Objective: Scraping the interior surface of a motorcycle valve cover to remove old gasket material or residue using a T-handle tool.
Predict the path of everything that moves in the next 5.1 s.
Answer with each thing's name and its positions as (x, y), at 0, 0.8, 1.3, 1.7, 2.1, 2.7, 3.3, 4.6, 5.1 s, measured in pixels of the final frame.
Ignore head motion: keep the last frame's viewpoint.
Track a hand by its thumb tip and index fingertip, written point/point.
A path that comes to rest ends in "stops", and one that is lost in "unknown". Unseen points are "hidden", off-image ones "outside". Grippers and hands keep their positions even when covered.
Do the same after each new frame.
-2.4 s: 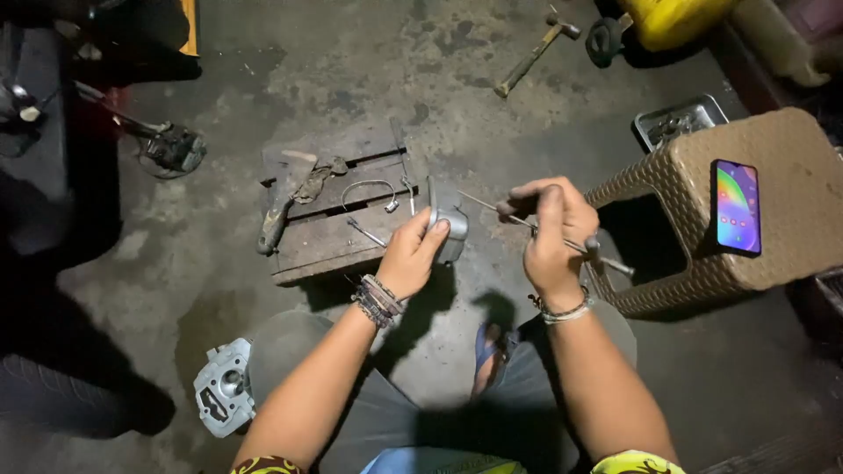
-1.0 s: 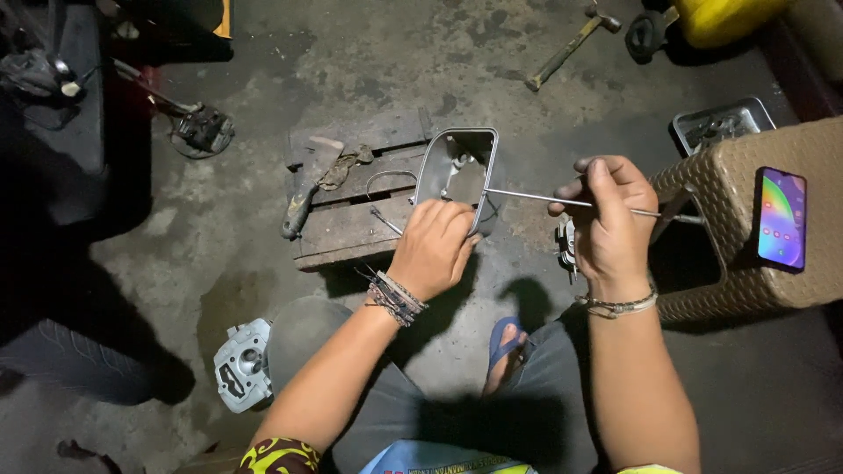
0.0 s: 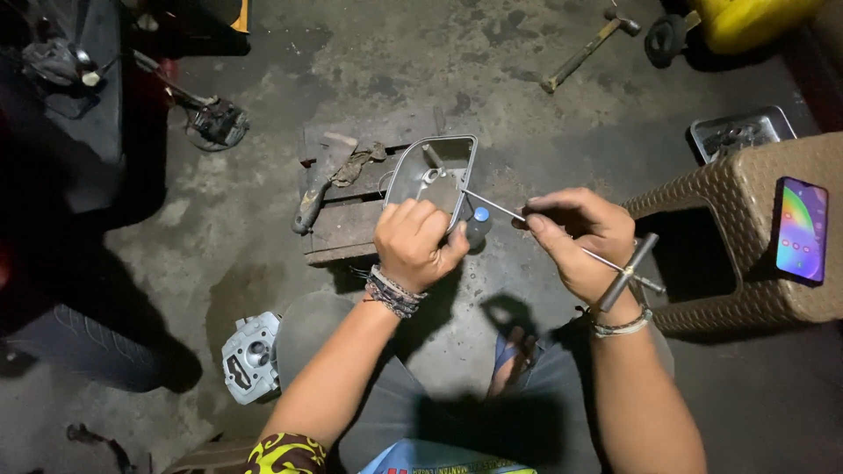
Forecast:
silver valve cover: (431, 182) (436, 184) (447, 200) (453, 205) (454, 207) (460, 211) (461, 210) (438, 200) (409, 174)
metal T-handle tool: (569, 244) (582, 245) (528, 264) (499, 272) (506, 265) (503, 268) (500, 269) (518, 244) (492, 255)
left hand: (466, 221)/(444, 230) (417, 194)/(412, 219) (387, 183)/(411, 216) (390, 183)/(420, 219) (394, 179)/(421, 212) (403, 181)/(429, 214) (403, 182)/(428, 215) (351, 178)/(396, 190) (334, 172)/(374, 161)
right hand: (526, 215)/(534, 206) (548, 207)/(542, 201) (493, 216)/(490, 203) (468, 239)/(459, 228) (479, 230)/(469, 220) (474, 233)/(463, 225) (473, 235)/(462, 228) (490, 213)/(486, 203) (470, 230)/(462, 220)

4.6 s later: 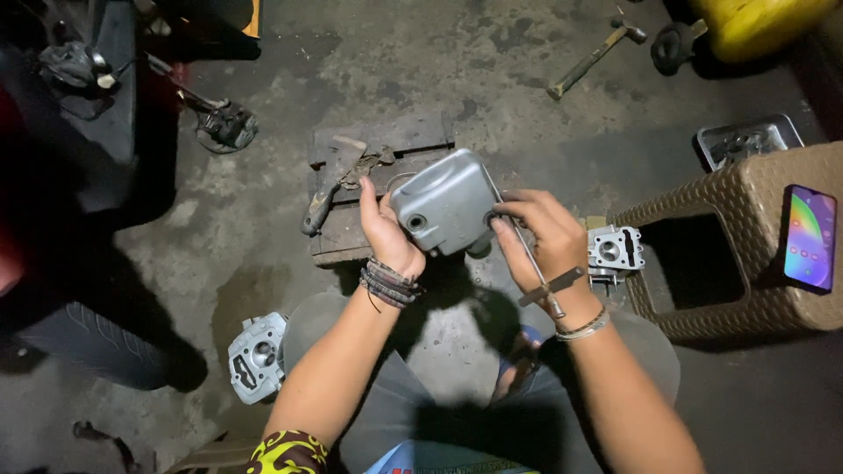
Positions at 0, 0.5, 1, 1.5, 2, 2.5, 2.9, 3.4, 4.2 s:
silver valve cover: (445, 203) (417, 177) (431, 176) (432, 177) (434, 178) (433, 179) (433, 178) (434, 179) (439, 184)
metal T-handle tool: (524, 248) (499, 258) (497, 260) (503, 260) (511, 258) (510, 254) (522, 250) (544, 241) (551, 251)
left hand: (360, 180)/(404, 192) (344, 174)/(383, 163) (381, 167)/(400, 166) (379, 169)/(396, 167) (385, 166)/(402, 167) (386, 169)/(398, 171) (387, 168)/(395, 173) (388, 170)/(393, 178) (404, 174)/(400, 182)
right hand: (498, 216)/(494, 206) (477, 233)/(469, 222) (477, 229)/(464, 215) (482, 225)/(471, 214) (488, 225)/(476, 215) (489, 222)/(474, 215) (496, 220)/(483, 212) (521, 212)/(508, 210) (521, 218)/(508, 220)

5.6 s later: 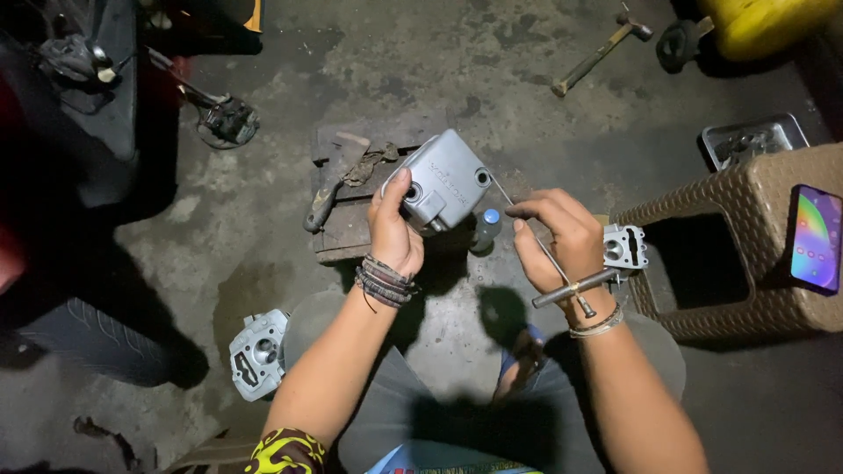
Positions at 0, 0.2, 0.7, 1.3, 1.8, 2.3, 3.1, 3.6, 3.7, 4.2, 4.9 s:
metal T-handle tool: (543, 246) (544, 247) (548, 245) (551, 249) (557, 253) (576, 257) (548, 255) (534, 260) (534, 259) (542, 255) (545, 260)
left hand: (401, 171)/(402, 177) (408, 173)/(406, 180) (406, 174)/(403, 182) (419, 174)/(416, 180) (406, 170)/(407, 176) (372, 172)/(393, 171) (377, 172)/(396, 169) (383, 171)/(403, 169) (385, 171)/(404, 169) (388, 173)/(397, 170) (400, 174)/(417, 177)
right hand: (522, 217)/(509, 213) (521, 217)/(508, 212) (524, 213)/(511, 211) (528, 212)/(510, 211) (523, 222)/(510, 224) (537, 224)/(529, 224) (522, 222)/(509, 218) (504, 229)/(492, 227) (508, 227)/(494, 225) (522, 218)/(505, 217) (518, 217)/(502, 217)

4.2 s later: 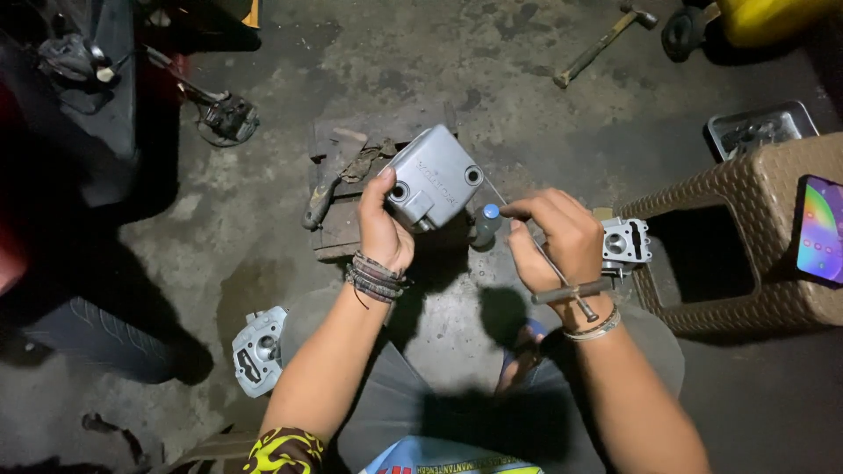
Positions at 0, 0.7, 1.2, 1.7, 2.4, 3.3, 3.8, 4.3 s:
silver valve cover: (433, 178) (445, 184) (449, 191) (449, 191) (464, 207) (453, 203) stops
metal T-handle tool: (541, 252) (544, 256) (511, 271) (503, 269) (526, 261) (534, 256) (565, 243) (537, 257)
left hand: (386, 169)/(396, 166) (398, 170)/(416, 173) (393, 171)/(415, 172) (400, 175)/(412, 184) (420, 178)/(431, 189) (434, 180)/(431, 190) (435, 179)/(432, 195) (421, 181)/(428, 192)
right hand: (520, 214)/(503, 213) (516, 213)/(500, 213) (480, 238)/(471, 239) (476, 235)/(465, 238) (492, 231)/(478, 229) (511, 238)/(492, 231) (525, 221)/(516, 213) (506, 232)/(489, 228)

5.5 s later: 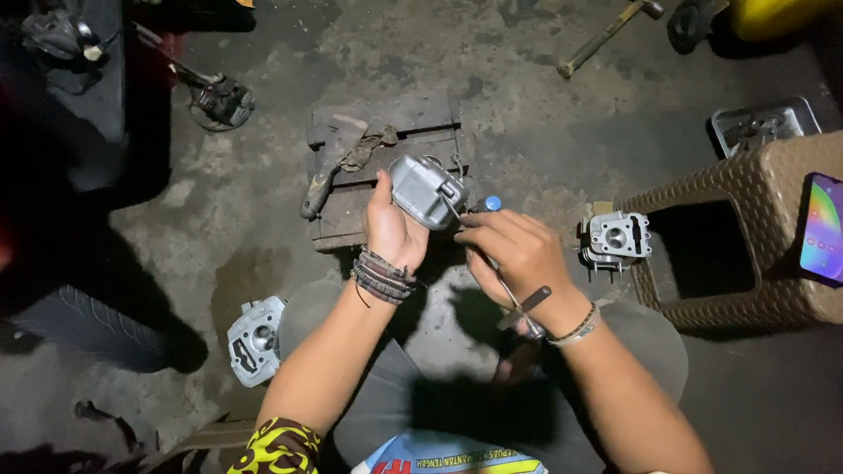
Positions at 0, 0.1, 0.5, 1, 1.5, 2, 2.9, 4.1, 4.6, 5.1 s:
silver valve cover: (427, 191) (426, 191) (421, 187) (420, 189) (419, 189) (421, 188) (424, 191) (439, 198) (444, 202) (420, 193)
left hand: (378, 170)/(410, 161) (376, 171)/(409, 163) (371, 170)/(399, 162) (368, 172)/(396, 164) (368, 170)/(397, 163) (366, 173)/(393, 165) (378, 169)/(402, 167) (396, 157)/(417, 154) (374, 156)/(417, 166) (355, 159)/(409, 158)
right hand: (471, 242)/(460, 240) (473, 239)/(464, 237) (471, 245)/(460, 244) (473, 240)/(461, 238) (472, 238)/(463, 236) (479, 234)/(469, 230) (476, 236)/(461, 237) (477, 228)/(467, 223) (458, 238)/(449, 235) (462, 249)/(451, 249)

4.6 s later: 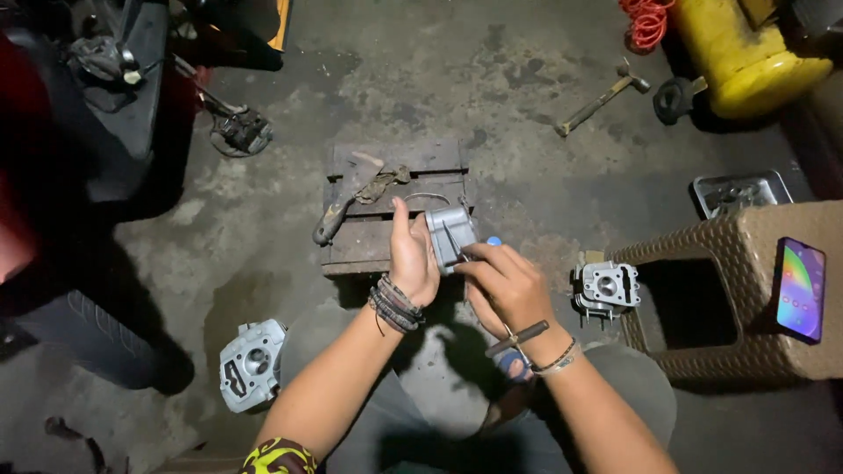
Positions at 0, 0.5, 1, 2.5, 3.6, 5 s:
silver valve cover: (452, 238) (429, 228) (436, 235) (431, 230) (437, 236) (485, 208)
metal T-handle tool: (489, 303) (500, 312) (499, 314) (494, 310) (493, 306) (541, 273)
left hand: (391, 191)/(427, 203) (372, 193)/(421, 195) (380, 198)/(432, 202) (392, 209)/(420, 203) (401, 215)/(427, 211) (497, 264)/(488, 255)
right hand: (467, 272)/(458, 269) (470, 284)/(459, 282) (471, 283)/(459, 283) (463, 287)/(452, 287) (467, 271)/(455, 270) (494, 250)/(524, 211)

